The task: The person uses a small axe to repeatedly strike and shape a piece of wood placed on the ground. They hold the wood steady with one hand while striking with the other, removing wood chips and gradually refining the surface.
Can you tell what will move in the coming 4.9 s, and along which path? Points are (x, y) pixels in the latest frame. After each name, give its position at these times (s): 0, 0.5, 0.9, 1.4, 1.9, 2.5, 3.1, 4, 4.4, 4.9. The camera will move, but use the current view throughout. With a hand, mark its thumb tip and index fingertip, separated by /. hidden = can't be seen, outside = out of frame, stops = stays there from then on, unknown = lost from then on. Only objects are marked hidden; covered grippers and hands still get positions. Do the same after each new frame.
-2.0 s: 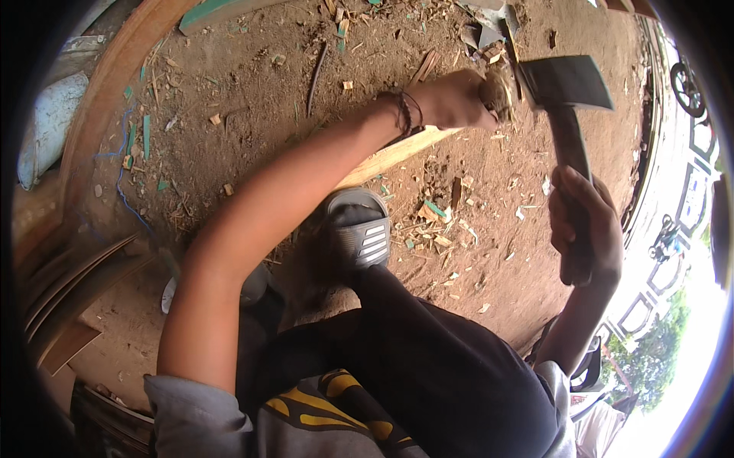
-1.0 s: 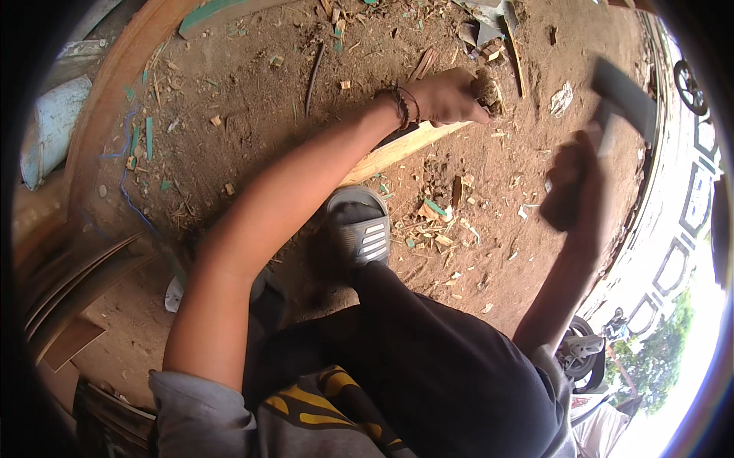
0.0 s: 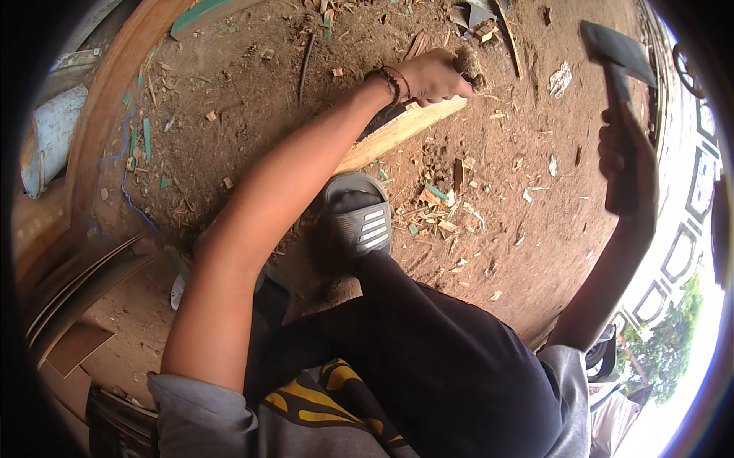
small axe with wooden handle: (620, 97) (607, 118) (656, 132) (513, 75) (491, 168) (465, 187) (464, 201) stops
chisel with frayed handle: (459, 71) (455, 73) (453, 76) (455, 84) (404, 126) (428, 119) (183, 197) (268, 42) (293, 56) (410, 54)
curved pale wooden plank: (361, 152) (361, 152) (361, 152) (361, 152) (361, 152) (361, 152) (361, 152) (321, 128) (325, 125) (321, 133)
left hand: (464, 95)/(440, 88) (459, 96)/(439, 93) (454, 84)/(436, 39) (459, 93)/(428, 29) (499, 120)/(476, 45) (489, 122)/(476, 86) (188, 163)/(186, 142) (257, 14)/(265, 2) (314, 17)/(318, 14) (464, 54)/(457, 46)
right hand: (614, 101)/(597, 113) (610, 133)/(600, 144) (657, 156)/(645, 151) (519, 113)/(513, 133) (499, 192)/(491, 206) (453, 202)/(451, 212) (444, 201)/(448, 214) (364, 116)/(351, 57) (359, 116)/(350, 51) (368, 124)/(418, 81)

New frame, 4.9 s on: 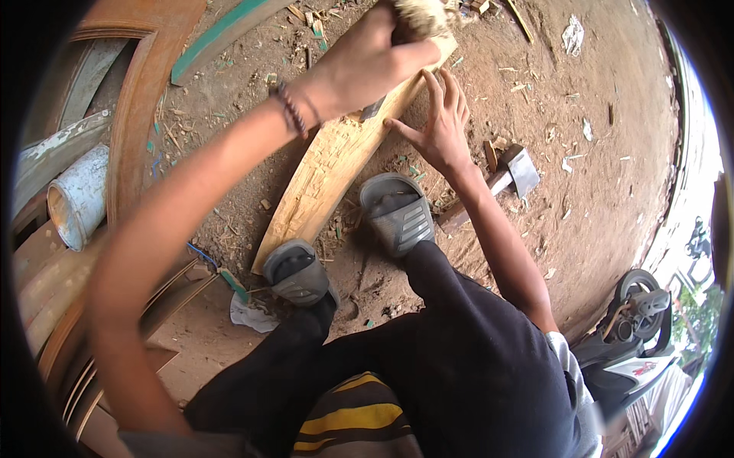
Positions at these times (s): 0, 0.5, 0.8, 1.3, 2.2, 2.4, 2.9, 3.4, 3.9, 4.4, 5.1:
small axe with wooden handle: (498, 183) (478, 205) (489, 192) (517, 187) hidden outside hidden hidden (473, 80) (484, 179) (485, 174)
chisel with frayed handle: (399, 52) (380, 71) (386, 70) (387, 50) (430, 34) (432, 33) (435, 35) (413, 42) (371, 64) (228, 127) (289, 85)
curved pale wooden plank: (335, 149) (330, 166) stops
left hand: (453, 37)/(446, 29) (417, 19)/(433, 13) (442, 13)/(440, 12) (439, 5)/(430, 11) (468, 37)/(455, 34) (469, 33)/(447, 32) (469, 40)/(442, 26) (448, 30)/(431, 32) (405, 20)/(391, 29) (196, 88)/(199, 101) (276, 37)/(278, 60)
right hand: (388, 123)/(426, 69) (481, 167)/(497, 163) (471, 184)/(478, 197) (531, 165)/(521, 160) unknown

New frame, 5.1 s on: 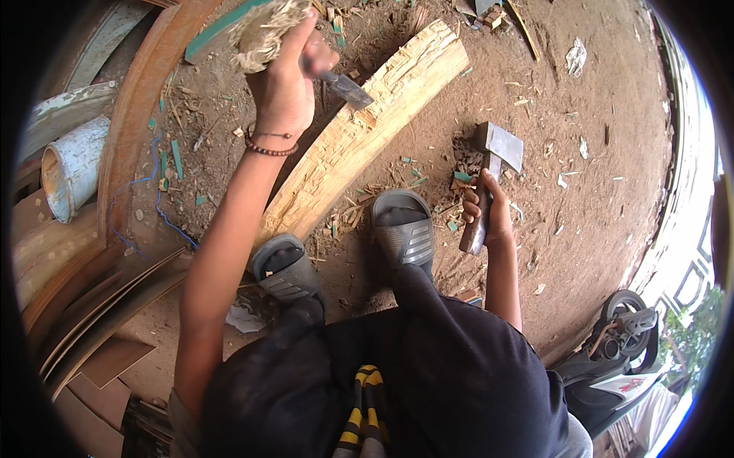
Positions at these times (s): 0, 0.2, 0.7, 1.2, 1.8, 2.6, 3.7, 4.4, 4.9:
small axe with wooden handle: (490, 177) (490, 177) (489, 177) (491, 178) (570, 128) hidden hidden hidden (636, 82)
chisel with frayed handle: (312, 66) (345, 58) (392, 57) (412, 54) (443, 45) (441, 39) (452, 48) (435, 48) (422, 50)
left hand: (307, 17)/(304, 41) (359, 21)/(354, 40) (436, 42)/(435, 24) (463, 44)/(469, 25) (490, 58)/(478, 44) (471, 51)/(480, 52) (467, 69)/(473, 68) (462, 49)/(459, 56) (465, 47)/(451, 43)
right hand: (488, 170)/(474, 182) (487, 170)/(473, 183) (487, 171)/(472, 183) (489, 171)/(473, 183) (561, 133)/(554, 135) unknown

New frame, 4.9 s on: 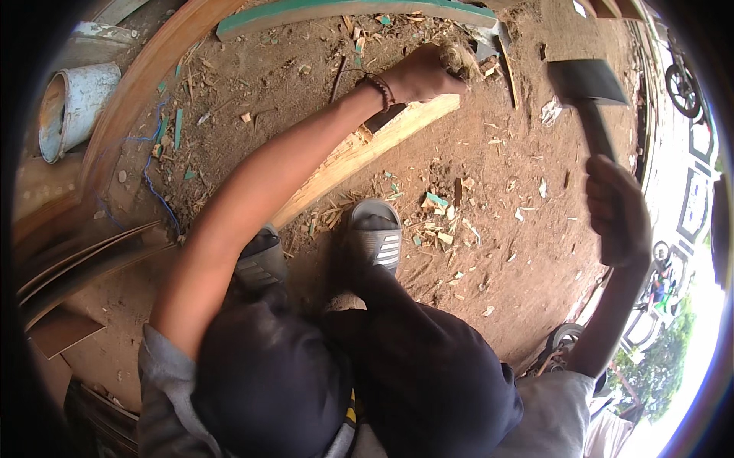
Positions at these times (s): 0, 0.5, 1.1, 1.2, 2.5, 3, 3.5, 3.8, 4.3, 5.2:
small axe with wooden handle: (596, 135) (533, 105) (533, 106) (543, 105) (521, 114) (478, 197) (460, 201) stops
chisel with frayed handle: (427, 85) (429, 85) (426, 89) (428, 88) (427, 91) (339, 113) (339, 84) (351, 87) (347, 90) (414, 88)
left hand: (463, 90)/(452, 84) (467, 87)/(453, 74) (463, 93)/(450, 93) (463, 92)/(448, 92) (467, 94)/(455, 90) (368, 114)/(381, 105) (346, 56)/(345, 66) (372, 64)/(363, 84) (363, 62)/(361, 74) (461, 109)/(446, 90)
right hand: (608, 166)/(602, 175) (539, 131)/(533, 147) (539, 125)/(536, 149) (569, 141)/(561, 160) (521, 141)/(515, 166) (476, 203)/(468, 212) (451, 199)/(439, 209) (450, 200)/(437, 211) (451, 201)/(437, 210) (471, 184)/(457, 190)

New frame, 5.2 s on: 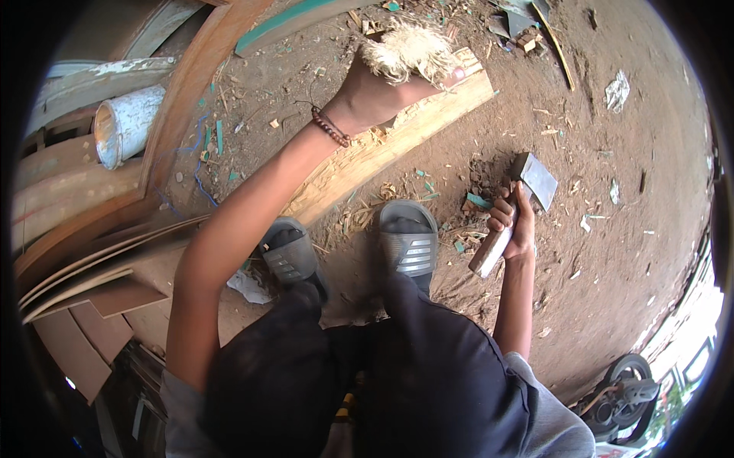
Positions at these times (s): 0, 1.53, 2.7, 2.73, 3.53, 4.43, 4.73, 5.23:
small axe with wooden handle: (514, 206) (550, 153) (558, 140) (557, 142) (563, 137) hidden (514, 115) (609, 95)
chisel with frayed handle: (401, 74) (442, 65) (456, 61) (461, 62) (453, 55) (471, 65) (456, 64) (456, 62)
left hand: (463, 90)/(446, 69) (455, 79)/(467, 67) (487, 64)/(485, 55) (489, 67)/(487, 56) (473, 63)/(478, 46) (476, 69)/(472, 64) (478, 75)/(472, 63) (473, 69)/(476, 53)
right hand: (523, 184)/(506, 191) (529, 131)/(521, 141) (545, 102)/(536, 122) (545, 106)/(537, 126) (550, 101)/(539, 119) unknown

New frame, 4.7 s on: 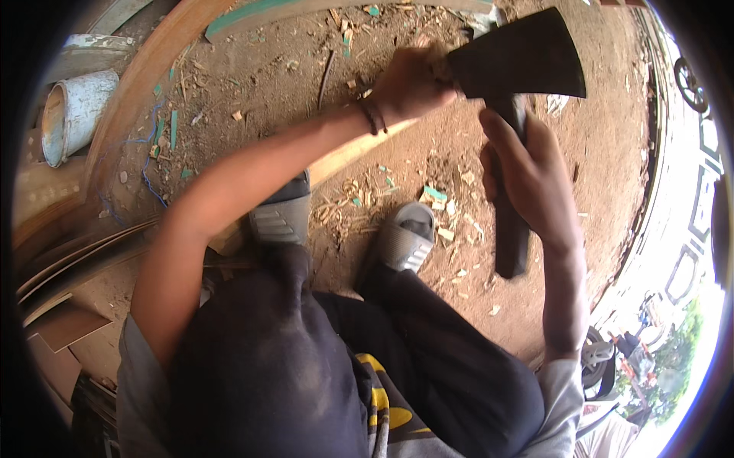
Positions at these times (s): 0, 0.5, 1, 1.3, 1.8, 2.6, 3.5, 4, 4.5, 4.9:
small axe with wooden handle: (507, 120) (579, 114) (530, 183) (702, 227) (644, 164) (698, 203) hidden (600, 163) (504, 129) (487, 177)
left hand: (455, 83)/(450, 72) (451, 77)/(456, 64) (440, 75)/(441, 71) (454, 75)/(456, 66) (448, 78)/(450, 70) (451, 82)/(443, 75) (448, 82)/(448, 73) (446, 89)/(446, 76) stops
right hand: (503, 115)/(496, 145) (546, 95)/(540, 92) (532, 187)/(517, 168) (715, 213)/(707, 200) (621, 205)/(611, 203) (654, 224)/(649, 218) unknown

